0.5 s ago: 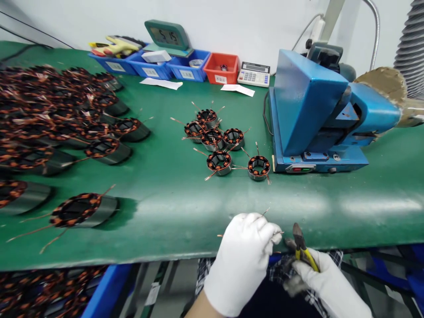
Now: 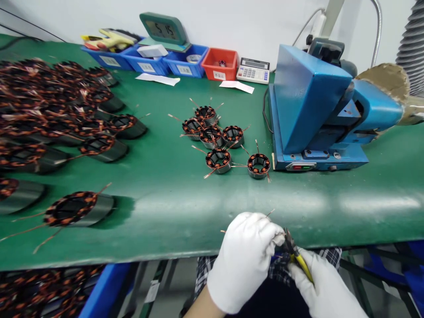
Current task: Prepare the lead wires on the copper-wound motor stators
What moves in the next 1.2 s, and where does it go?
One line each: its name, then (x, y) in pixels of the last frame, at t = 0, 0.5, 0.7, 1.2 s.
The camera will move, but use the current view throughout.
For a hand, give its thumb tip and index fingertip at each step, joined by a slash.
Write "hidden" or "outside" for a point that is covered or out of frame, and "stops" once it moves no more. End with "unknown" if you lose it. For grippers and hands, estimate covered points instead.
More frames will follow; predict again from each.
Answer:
yellow-handled cutting pliers: (296, 254) (314, 246) (310, 255) (303, 255)
left hand: (269, 237)/(279, 243) (282, 237)/(285, 229) (269, 230)/(276, 219) (277, 239)/(286, 240)
right hand: (291, 263)/(281, 248) (300, 249)/(295, 247) (297, 262)/(294, 269) (293, 262)/(289, 252)

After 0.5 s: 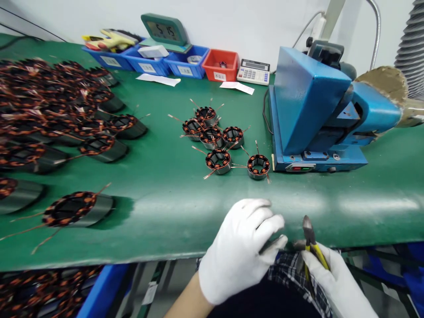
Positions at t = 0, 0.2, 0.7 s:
yellow-handled cutting pliers: (313, 247) (310, 256) (302, 256)
copper-wound motor stator: (265, 237) (257, 234) (266, 240)
left hand: (281, 238)/(284, 230) (268, 231)/(276, 219) (277, 240)/(286, 241)
right hand: (299, 250)/(294, 249) (296, 263)/(293, 270) (292, 264)/(289, 253)

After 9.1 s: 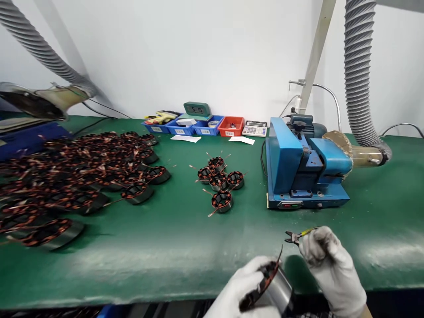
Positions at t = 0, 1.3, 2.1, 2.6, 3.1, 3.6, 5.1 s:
copper-wound motor stator: hidden (254, 268) (252, 268) (252, 260) (259, 261) (254, 263) (254, 267)
right hand: (327, 236)/(321, 238) (274, 267)/(269, 252) (281, 253)/(280, 262) (264, 251)/(262, 252) (274, 254)/(272, 243) (274, 263)/(269, 252) (271, 263)/(264, 254)

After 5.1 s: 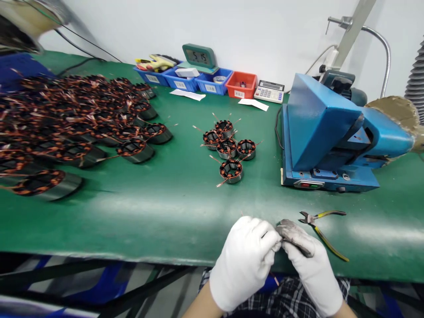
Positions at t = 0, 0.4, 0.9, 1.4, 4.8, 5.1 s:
copper-wound motor stator: (266, 245) (267, 245) (268, 247) (267, 247) (256, 244) (268, 253)
right hand: (285, 242)/(278, 233) (285, 241)/(282, 236) (279, 244)/(278, 256) (285, 244)/(278, 234) (285, 260)/(278, 265) (273, 259)/(276, 274)

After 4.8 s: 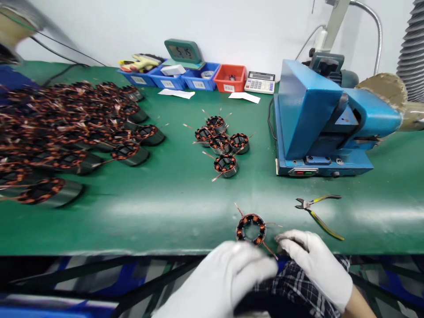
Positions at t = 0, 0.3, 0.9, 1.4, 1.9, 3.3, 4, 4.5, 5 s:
copper-wound motor stator: (251, 231) (264, 238) (265, 229) (267, 229) (266, 228) (264, 229) stops
right hand: (280, 243)/(273, 248) (268, 243)/(272, 256) (289, 240)/(287, 224) (284, 234)/(279, 229) (286, 232)/(284, 219) (282, 227)/(285, 243) (283, 238)/(292, 249) (282, 243)/(287, 257) (282, 232)/(286, 257)

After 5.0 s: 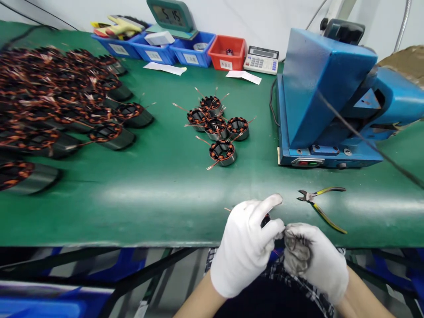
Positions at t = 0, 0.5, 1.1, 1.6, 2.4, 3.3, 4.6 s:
yellow-handled cutting pliers: (319, 201) (319, 201) (319, 201) (319, 201) (319, 201) (319, 201) (316, 232)
copper-wound motor stator: (266, 225) (266, 224) (259, 220) (262, 218) (263, 217) (263, 217) (265, 221)
left hand: (266, 231)/(281, 229) (270, 226)/(280, 229) (260, 233)/(275, 220) (267, 227)/(275, 227) (269, 228)/(275, 229) (268, 228)/(276, 229) (272, 230)/(280, 236)
right hand: (285, 227)/(289, 252) (292, 225)/(291, 228) (282, 223)/(284, 232) (279, 220)/(281, 226) (283, 221)/(285, 235) (282, 231)/(287, 240) (310, 239)/(304, 227)

